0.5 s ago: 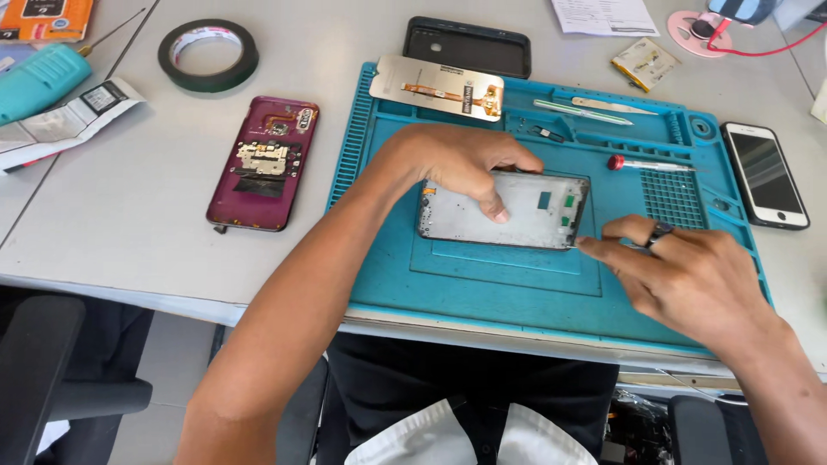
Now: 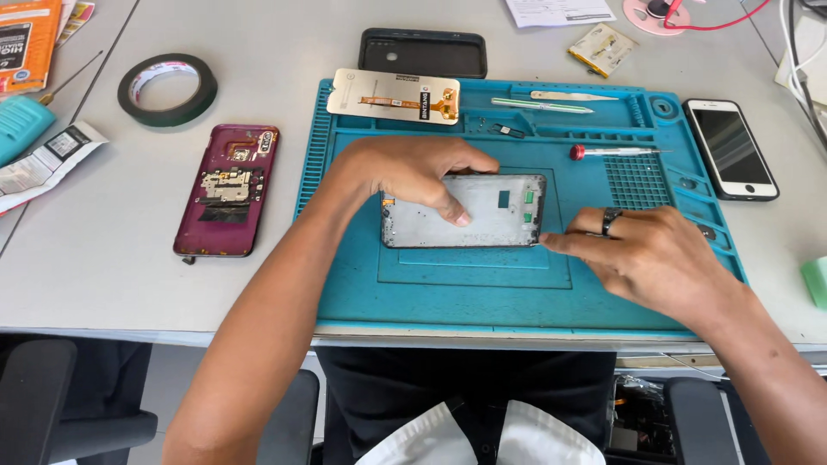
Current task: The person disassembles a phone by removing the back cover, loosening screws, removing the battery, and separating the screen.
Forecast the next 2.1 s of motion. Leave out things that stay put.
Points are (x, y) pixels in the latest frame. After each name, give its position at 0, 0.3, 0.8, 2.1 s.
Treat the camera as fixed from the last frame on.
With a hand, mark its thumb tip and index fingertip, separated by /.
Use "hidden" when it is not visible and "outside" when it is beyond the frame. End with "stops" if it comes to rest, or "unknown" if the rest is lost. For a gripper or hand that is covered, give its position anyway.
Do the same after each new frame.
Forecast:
small metal scraping tool: (538, 242) (536, 243) (484, 245) (385, 262)
left hand: (463, 226)/(474, 207) (464, 225)/(470, 205) (461, 225)/(466, 205) (462, 197)/(492, 185)
right hand: (587, 235)/(548, 237) (581, 237)/(546, 242) (549, 238)/(499, 240) (401, 261)/(397, 247)

